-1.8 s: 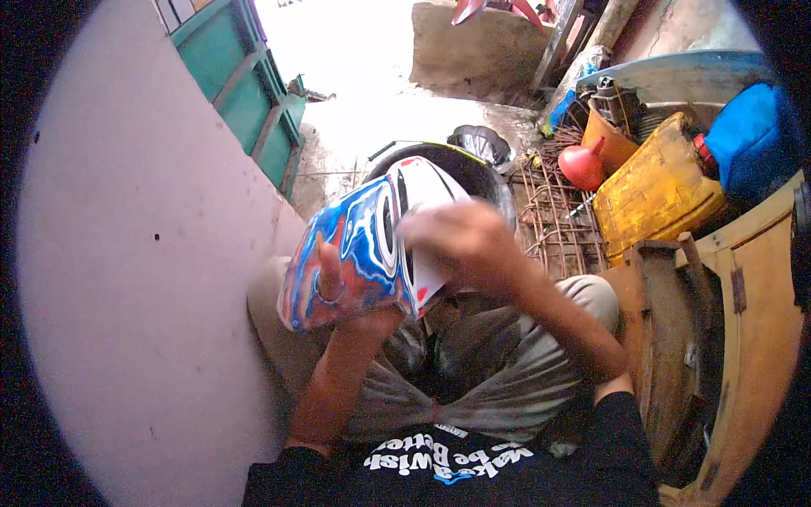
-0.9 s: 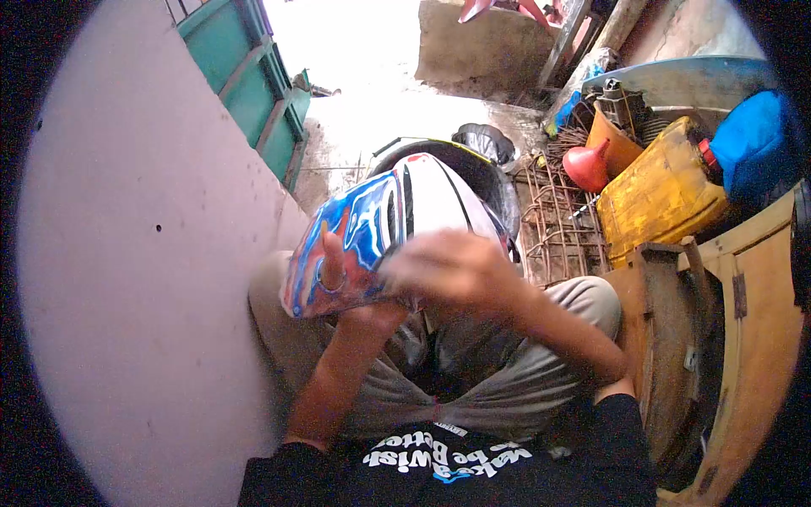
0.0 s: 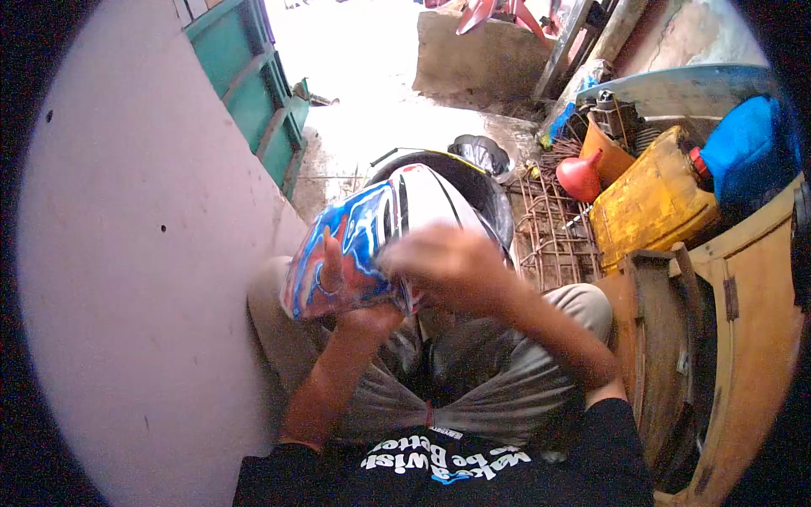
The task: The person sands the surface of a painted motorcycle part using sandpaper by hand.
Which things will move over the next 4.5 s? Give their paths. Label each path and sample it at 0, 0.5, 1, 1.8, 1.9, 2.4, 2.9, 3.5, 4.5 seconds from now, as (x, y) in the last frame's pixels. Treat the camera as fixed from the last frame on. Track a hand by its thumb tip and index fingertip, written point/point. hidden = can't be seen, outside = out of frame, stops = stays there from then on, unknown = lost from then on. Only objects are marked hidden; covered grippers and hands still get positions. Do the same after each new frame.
small piece of sandpaper: (384, 260) (417, 183) (386, 270) (408, 249) (377, 311) (410, 226) (410, 217) (407, 221) (388, 264)
left hand: (308, 244)/(385, 213) (312, 241)/(383, 208) (322, 243)/(389, 218) (319, 237)/(389, 208) (316, 239)/(385, 206) (319, 237)/(388, 205) (306, 239)/(388, 204) (321, 240)/(378, 211) (344, 248)/(392, 218)
right hand: (413, 269)/(395, 257) (426, 217)/(411, 206) (414, 267)/(401, 256) (425, 275)/(408, 259) (420, 287)/(400, 270) (428, 256)/(405, 242) (422, 255)/(407, 241) (419, 259)/(402, 245) (412, 277)/(404, 265)

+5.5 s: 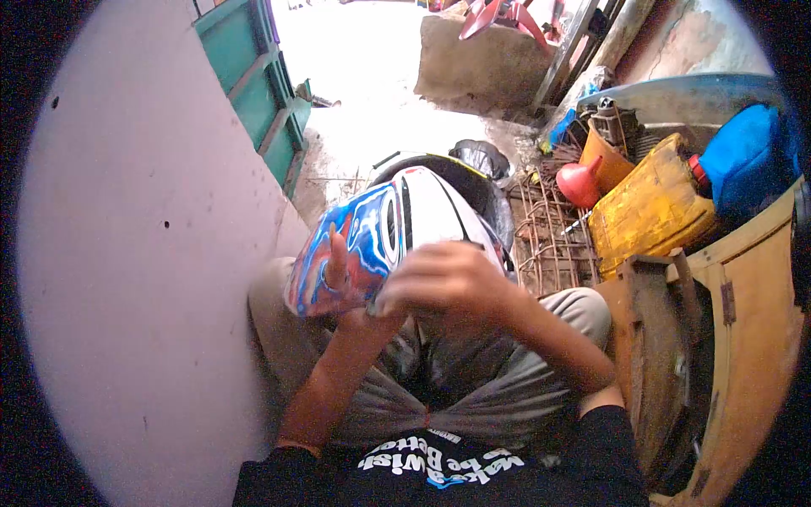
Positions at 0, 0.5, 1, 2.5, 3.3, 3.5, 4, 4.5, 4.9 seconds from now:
painted blue and white motorcycle fairing: (384, 242) (385, 244) (384, 243) (429, 277) (409, 262) (404, 258) hidden hidden hidden
small piece of sandpaper: (378, 307) (412, 244) (407, 233) (462, 186) (383, 302) (444, 228) (425, 236) (405, 280) (399, 284)
left hand: (321, 237)/(391, 206) (336, 241)/(392, 217) (327, 244)/(390, 214) (376, 271)/(407, 235) unknown
right hand: (411, 285)/(394, 273) (424, 274)/(411, 263) (425, 255)/(416, 241) (467, 210)/(461, 207) (427, 288)/(419, 282) (448, 249)/(442, 242) (445, 250)/(443, 243) (438, 287)/(422, 276) (439, 271)/(424, 254)

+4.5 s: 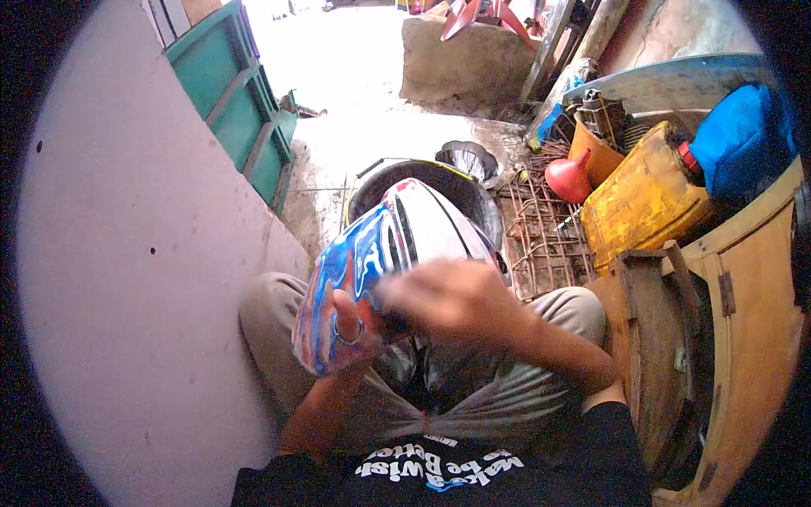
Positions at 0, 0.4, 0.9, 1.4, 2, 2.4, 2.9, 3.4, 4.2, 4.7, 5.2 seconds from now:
small piece of sandpaper: (381, 293) (377, 296) (397, 262) (423, 207) (429, 209) (422, 226) (429, 219) (373, 307) (409, 218) (363, 322) (424, 213)
right hand: (416, 298)/(398, 288) (416, 282)/(399, 266) (424, 273)/(410, 263) (427, 241)/(416, 228) (437, 232)/(425, 223) (425, 251)/(414, 243) (436, 238)/(425, 226) (401, 311)/(387, 302) (424, 239)/(415, 222) (395, 315)/(378, 305) (442, 234)/(433, 220)

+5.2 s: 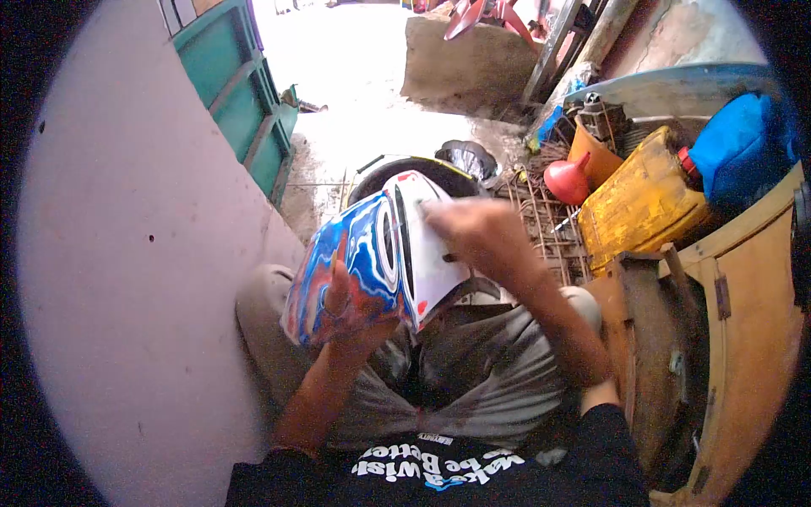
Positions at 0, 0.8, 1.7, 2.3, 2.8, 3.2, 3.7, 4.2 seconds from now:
painted blue and white motorcycle fairing: (380, 260) (379, 252) (376, 256) (344, 251) (342, 245) (339, 244) (355, 247) (371, 258)
small piece of sandpaper: (424, 209) (363, 284) (386, 232) hidden hidden hidden (351, 289) (410, 189)
left hand: (305, 270)/(375, 229) (320, 266)/(383, 233) (317, 261)/(389, 239) (295, 239)/(301, 208) (277, 256)/(330, 218) (240, 245)/(340, 198) (271, 250)/(351, 207) (313, 297)/(343, 223)
right hand: (443, 230)/(434, 216) (406, 274)/(387, 254) (412, 246)/(400, 230) (446, 234)/(448, 234) (440, 238)/(439, 243) (422, 204)/(421, 209) (384, 290)/(361, 269) (419, 215)/(406, 198)

